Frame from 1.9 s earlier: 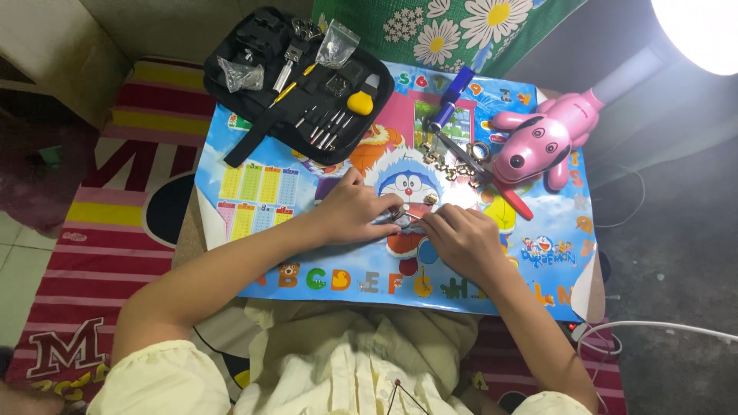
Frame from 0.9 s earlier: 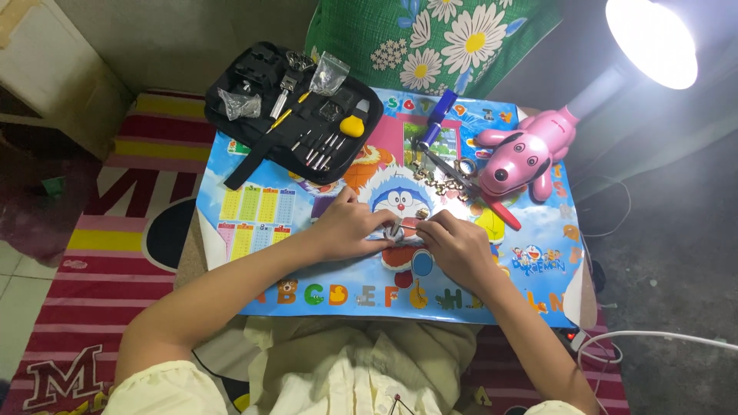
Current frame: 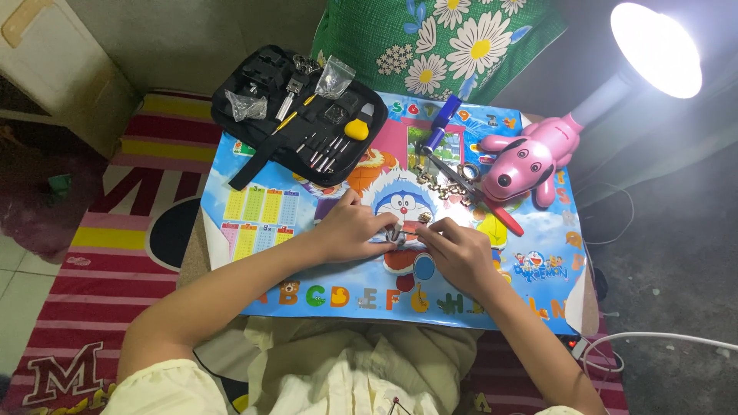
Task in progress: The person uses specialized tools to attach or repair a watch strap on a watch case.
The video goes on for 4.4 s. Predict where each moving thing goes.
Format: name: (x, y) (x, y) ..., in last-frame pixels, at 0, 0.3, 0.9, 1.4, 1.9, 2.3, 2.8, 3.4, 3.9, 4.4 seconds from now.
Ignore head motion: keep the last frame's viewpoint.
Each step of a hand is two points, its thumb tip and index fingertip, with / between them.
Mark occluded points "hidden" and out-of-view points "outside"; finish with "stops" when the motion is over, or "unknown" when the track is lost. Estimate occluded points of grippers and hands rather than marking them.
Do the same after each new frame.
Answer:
left hand: (393, 245)/(391, 224) (394, 245)/(391, 223) (394, 246)/(392, 223) (393, 246)/(392, 223) (393, 243)/(387, 223) (392, 244)/(390, 217) (383, 237)/(382, 231) (395, 248)/(383, 216) (394, 237)/(383, 223) (388, 219)/(384, 206)

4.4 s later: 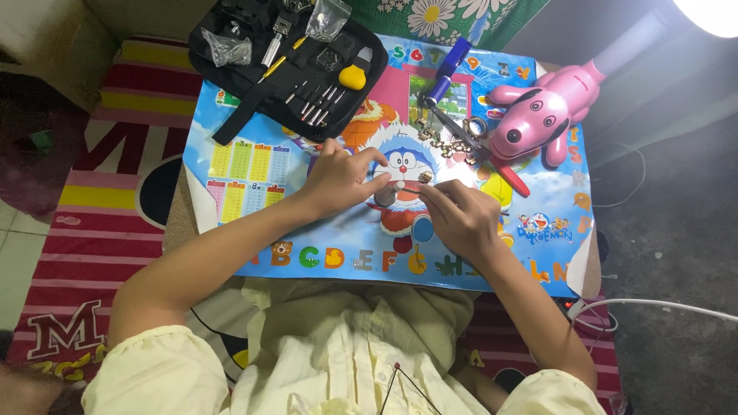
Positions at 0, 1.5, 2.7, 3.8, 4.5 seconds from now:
thin metal watch tool: (413, 190) (422, 183) (417, 185) (456, 151) (494, 185)
left hand: (387, 177)/(383, 164) (384, 191)/(396, 181) (396, 202)/(392, 181) stops
right hand: (427, 189)/(427, 186) (436, 177)/(425, 178) (425, 187)/(417, 182) (464, 161)/(456, 157) (506, 191)/(513, 185)

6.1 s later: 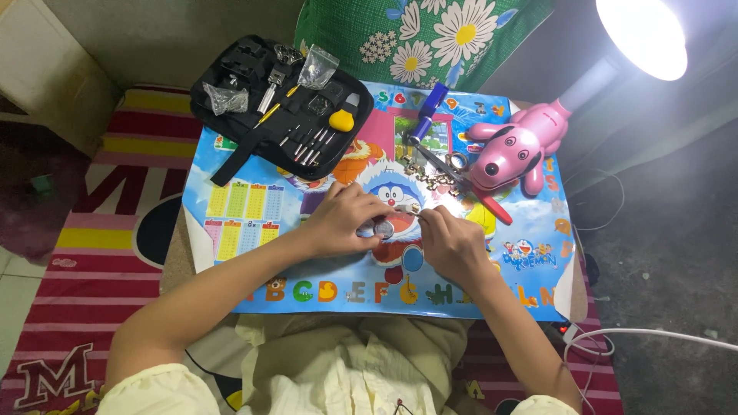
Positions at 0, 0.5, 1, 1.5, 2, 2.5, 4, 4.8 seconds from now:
thin metal watch tool: (413, 213) (405, 223) (406, 198) (520, 42) (457, 136) (407, 209) (401, 223) (399, 222)
left hand: (382, 238)/(389, 216) (382, 238)/(378, 218) (384, 239)/(370, 219) (382, 240)/(371, 239) (389, 241)/(382, 224) (386, 246)/(385, 212) (377, 233)/(378, 216) (373, 233)/(355, 229)
right hand: (419, 218)/(424, 214) (418, 226)/(422, 222) (418, 197)/(419, 198) (511, 59)/(508, 53) (498, 141)/(491, 137) (433, 189)/(425, 189) (407, 230)/(397, 217) (409, 226)/(395, 217)

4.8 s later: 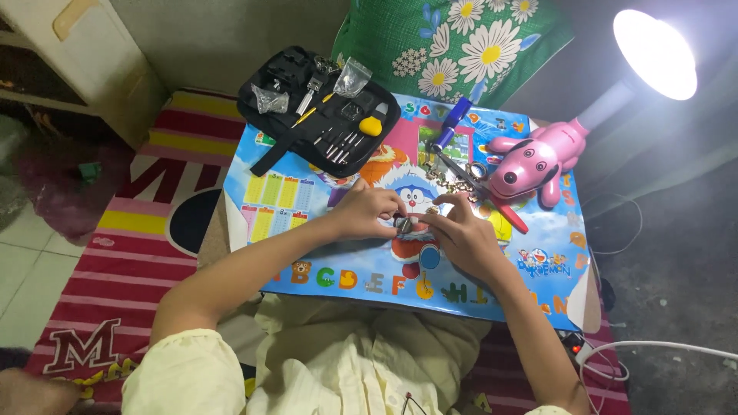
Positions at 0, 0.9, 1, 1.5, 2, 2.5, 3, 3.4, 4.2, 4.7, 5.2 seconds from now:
thin metal watch tool: (424, 221) (433, 221) (432, 220) (462, 228) (451, 228) (453, 228) (454, 234) (453, 231) (455, 231) (454, 229) (422, 222)
left hand: (397, 231)/(381, 226) (401, 232)/(383, 228) (401, 231)/(384, 228) (403, 232)/(383, 229) (395, 235)/(379, 229) (393, 235)/(377, 231) (396, 234)/(379, 231) (396, 233)/(377, 228) (396, 230)/(407, 183) (397, 234)/(414, 189) (399, 233)/(419, 195)

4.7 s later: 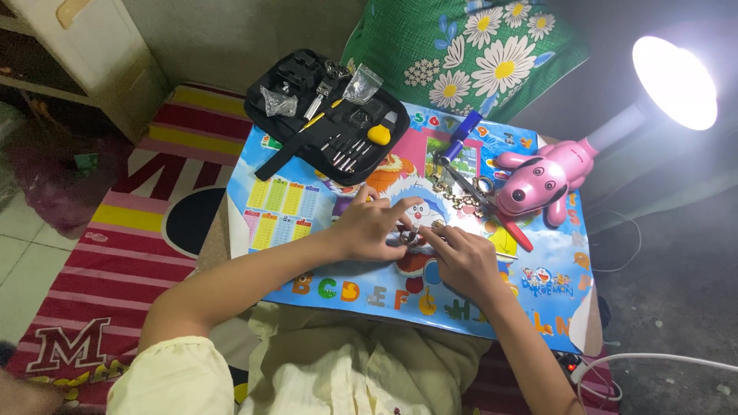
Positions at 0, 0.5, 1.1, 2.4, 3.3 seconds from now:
thin metal watch tool: (461, 244) (428, 235) stops
left hand: (402, 246)/(422, 201) (403, 244)/(426, 207) (404, 246)/(419, 206) (405, 248)/(407, 230) (408, 251)/(407, 230)

